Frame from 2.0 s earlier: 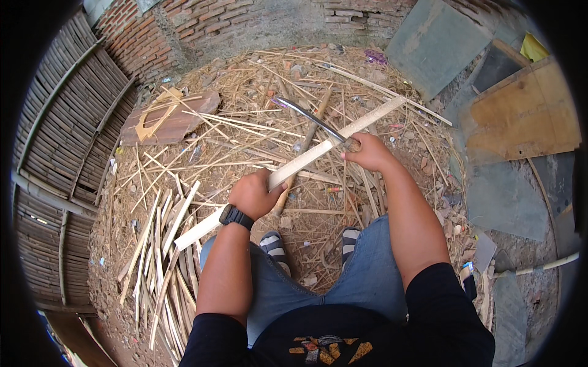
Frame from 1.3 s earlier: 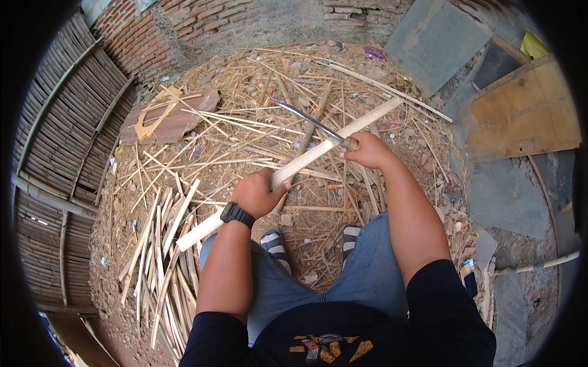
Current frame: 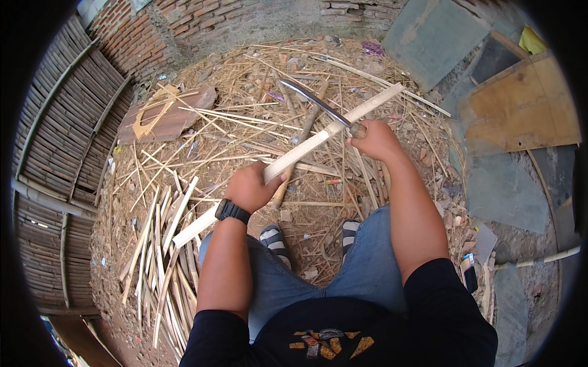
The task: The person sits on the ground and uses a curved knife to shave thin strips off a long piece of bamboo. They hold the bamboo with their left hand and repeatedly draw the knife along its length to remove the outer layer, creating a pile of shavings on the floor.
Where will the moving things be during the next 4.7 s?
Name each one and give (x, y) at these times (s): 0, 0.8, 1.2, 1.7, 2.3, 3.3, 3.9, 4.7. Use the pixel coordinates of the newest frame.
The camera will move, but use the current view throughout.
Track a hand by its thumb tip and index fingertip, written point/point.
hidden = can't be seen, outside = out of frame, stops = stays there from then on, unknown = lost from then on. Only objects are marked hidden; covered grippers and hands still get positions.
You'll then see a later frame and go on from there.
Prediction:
long pale bamboo slat: (292, 157) (285, 137) (289, 134) (288, 133) (286, 132) (287, 136) (290, 142) (288, 146)
curved knife with wooden handle: (323, 106) (285, 123) (299, 107) (304, 103) (299, 106) (355, 77) (327, 96) (322, 100)
left hand: (283, 177)/(263, 177) (268, 167)/(251, 166) (269, 165)/(252, 167) (270, 166)/(254, 167) (269, 165)/(252, 168) (271, 166)/(253, 170) (275, 169)/(256, 172) (276, 170)/(256, 172)
right hand: (352, 141)/(361, 129) (337, 145)/(340, 130) (340, 142)/(344, 127) (339, 144)/(346, 130) (340, 142)/(349, 132) (360, 125)/(369, 118) (348, 139)/(356, 126) (345, 141)/(354, 123)

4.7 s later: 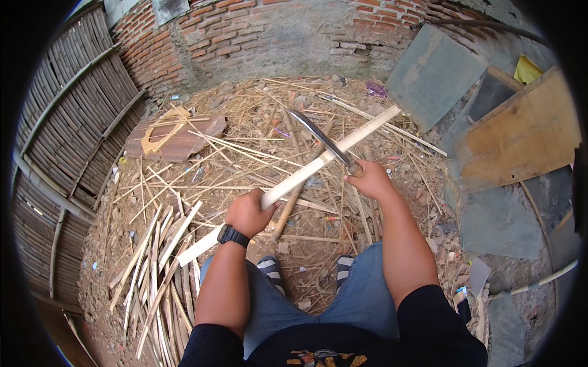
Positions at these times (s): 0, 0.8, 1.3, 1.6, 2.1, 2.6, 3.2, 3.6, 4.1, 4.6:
long pale bamboo slat: (293, 182) (294, 181) (293, 184) (296, 184) (294, 194) (294, 196) (284, 206) (288, 195) (289, 177) (294, 179)
curved knife with wooden handle: (327, 141) (307, 156) (318, 148) (321, 147) (313, 162) (313, 163) (306, 175) (310, 166) (301, 161) (296, 167)
left hand: (280, 203)/(262, 204) (278, 204)/(261, 204) (278, 206)/(261, 205) (281, 206)/(264, 205) (284, 211)/(267, 209) (285, 213)/(267, 211) (287, 216)/(267, 213) (281, 212)/(264, 207) (274, 201)/(257, 202) (278, 202)/(260, 202)
right hand: (346, 180)/(354, 164) (338, 189)/(344, 171) (342, 183)/(351, 167) (344, 184)/(354, 166) (338, 192)/(343, 176) (337, 193)/(343, 178) (333, 201)/(338, 186) (340, 196)/(342, 182) stops

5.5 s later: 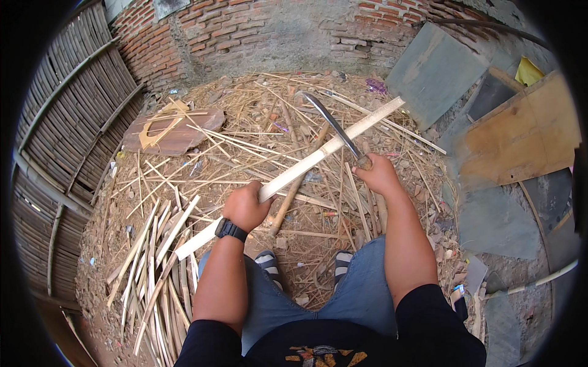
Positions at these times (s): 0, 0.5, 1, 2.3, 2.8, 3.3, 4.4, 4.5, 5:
long pale bamboo slat: (292, 173) (294, 175) (292, 175) (292, 176) (292, 179) (294, 185) stops
curved knife with wooden handle: (338, 129) (339, 132) (321, 142) (319, 146) (320, 150) (318, 152) (315, 157) stops
left hand: (276, 196)/(259, 196) (277, 197)/(260, 196) (275, 197)/(259, 197) (276, 199)/(259, 198) (278, 201)/(261, 200) (282, 204)/(265, 200) stops
right hand: (354, 171)/(362, 159) (354, 173)/(361, 162) (348, 179)/(354, 163) (346, 182)/(353, 167) stops

